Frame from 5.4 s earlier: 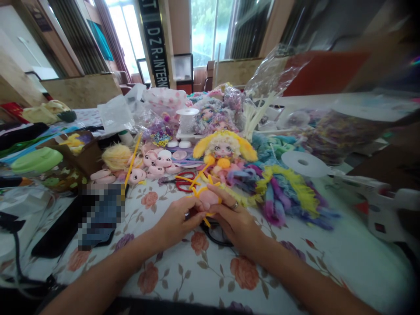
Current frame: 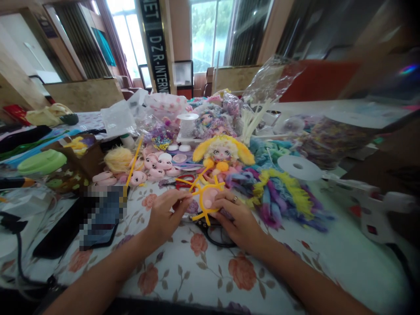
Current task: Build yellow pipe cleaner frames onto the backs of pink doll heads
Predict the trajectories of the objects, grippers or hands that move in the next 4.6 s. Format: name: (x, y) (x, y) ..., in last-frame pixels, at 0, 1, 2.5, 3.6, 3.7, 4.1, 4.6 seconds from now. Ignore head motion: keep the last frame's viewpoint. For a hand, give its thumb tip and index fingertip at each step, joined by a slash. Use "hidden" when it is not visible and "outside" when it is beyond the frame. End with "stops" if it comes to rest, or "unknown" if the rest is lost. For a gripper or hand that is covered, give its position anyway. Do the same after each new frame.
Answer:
blue-eyed doll head with yellow pipe cleaner frame: (209, 199) (204, 208) (205, 214) (206, 204) (206, 205) (206, 208) (207, 200)
left hand: (189, 200)/(193, 198) (202, 216)/(207, 222) (199, 205)/(203, 200) (198, 204)/(200, 197) (198, 203)/(199, 200) (197, 202)/(201, 202) (199, 202)/(203, 193)
right hand: (215, 210)/(211, 212) (208, 222)/(211, 229) (211, 208)/(211, 211) (215, 203)/(207, 201) (214, 203)/(206, 199) (215, 202)/(207, 200) (219, 196)/(213, 198)

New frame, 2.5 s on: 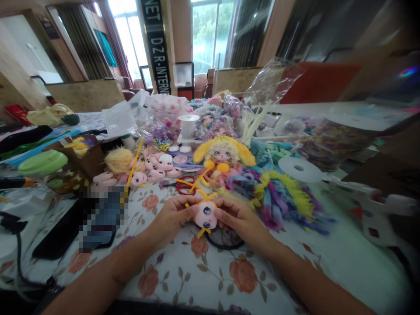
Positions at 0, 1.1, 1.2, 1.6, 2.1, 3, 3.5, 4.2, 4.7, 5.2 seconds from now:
blue-eyed doll head with yellow pipe cleaner frame: (206, 215) (207, 206) (207, 206) (207, 210) (208, 202) (217, 197) (215, 194) (215, 198) (213, 198) (210, 213)
left hand: (200, 207)/(204, 202) (199, 205)/(201, 198) (199, 204)/(200, 201) (198, 203)/(202, 203) (201, 203)/(204, 194) (203, 187)/(204, 190) (206, 190)/(207, 192) (209, 192)/(212, 191) (209, 195)/(211, 193) (207, 194)/(207, 201)
right hand: (213, 210)/(212, 213) (216, 205)/(208, 202) (215, 205)/(207, 201) (216, 204)/(208, 202) (220, 198)/(214, 200) (220, 199)/(216, 193) (222, 194)/(217, 190) (224, 192)/(221, 194) (223, 194)/(219, 193) (215, 211)/(211, 209)

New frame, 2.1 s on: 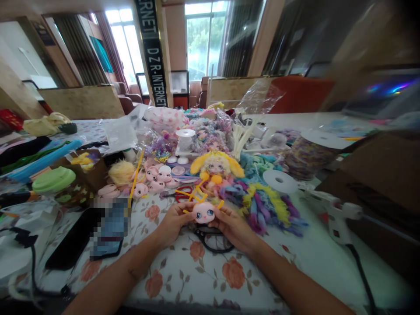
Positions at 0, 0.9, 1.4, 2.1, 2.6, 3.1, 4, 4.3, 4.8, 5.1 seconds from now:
blue-eyed doll head with yellow pipe cleaner frame: (204, 213) (212, 207) (210, 205) (210, 208) (209, 208) (206, 222) (204, 225) (204, 227) (205, 223) (202, 214)
left hand: (198, 214)/(200, 205) (200, 199)/(201, 202) (202, 202)/(203, 203) (205, 205)/(208, 202) (205, 207)/(207, 204) (203, 206)/(204, 211) (207, 204)/(204, 211) (206, 204)/(203, 214) (207, 204)/(203, 212) (200, 207)/(198, 198)
right hand: (214, 210)/(209, 211) (214, 210)/(211, 204) (216, 206)/(211, 202) (217, 204)/(215, 205) (216, 206)/(213, 204) (210, 221)/(207, 218) (209, 224)/(205, 224) (209, 225)/(204, 224) (209, 220)/(205, 219) (211, 210)/(204, 209)

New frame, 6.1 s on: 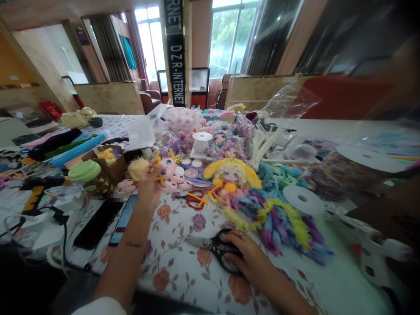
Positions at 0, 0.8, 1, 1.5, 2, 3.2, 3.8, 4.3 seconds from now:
blue-eyed doll head with yellow pipe cleaner frame: (167, 168) (218, 213) stops
left hand: (166, 168)/(163, 162) (180, 179)/(178, 171) (179, 181)/(172, 170) (187, 184)/(186, 183) (189, 186)/(185, 183) (188, 190)/(188, 180) (131, 184)/(126, 183) (132, 188)/(125, 186)
right hand: (228, 251)/(220, 241) (236, 220)/(231, 215) (243, 213)/(236, 210) (244, 219)/(240, 212) (240, 230)/(235, 223) (240, 231)/(236, 227) stops

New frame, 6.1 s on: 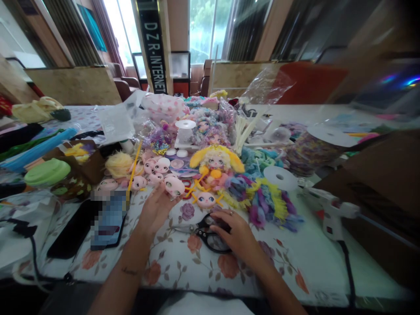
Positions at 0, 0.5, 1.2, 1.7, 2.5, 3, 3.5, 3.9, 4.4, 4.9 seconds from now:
large black scissors: (205, 231) (220, 230) (214, 221) (214, 222) (214, 224) (224, 221) (218, 219) stops
green-eyed pink doll head: (174, 186) (173, 191) (180, 200) (181, 201) (182, 204) (181, 197) (181, 193) (186, 196) (187, 197) (187, 200)
left hand: (166, 182)/(170, 181) (163, 185)/(172, 183) (178, 194)/(183, 193) (181, 197)/(185, 194) (183, 200)/(187, 197) (179, 194)/(180, 190) (179, 194)/(179, 186) (183, 199)/(183, 189) (185, 201)/(185, 188) (187, 205)/(184, 188)
right hand: (212, 226)/(209, 217) (220, 232)/(217, 224) (217, 223)/(221, 227) (217, 224)/(221, 226) (225, 225)/(222, 228) (219, 217)/(225, 221) (218, 221)/(222, 225) (221, 226)/(223, 228) stops

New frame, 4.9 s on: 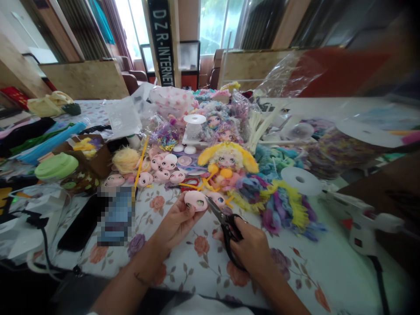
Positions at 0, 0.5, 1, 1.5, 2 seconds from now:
large black scissors: (227, 226) (228, 228) (236, 224) stops
green-eyed pink doll head: (196, 201) (196, 202) (189, 195) (183, 192) (185, 190)
left hand: (195, 206)/(192, 188) (196, 207)/(193, 190) (186, 195)/(186, 185) (179, 190)/(178, 191) (186, 196)/(182, 184)
right hand: (228, 228)/(235, 235) (234, 232)/(237, 240) (234, 222)/(241, 232) (231, 225)/(237, 233) (231, 226)/(238, 233)

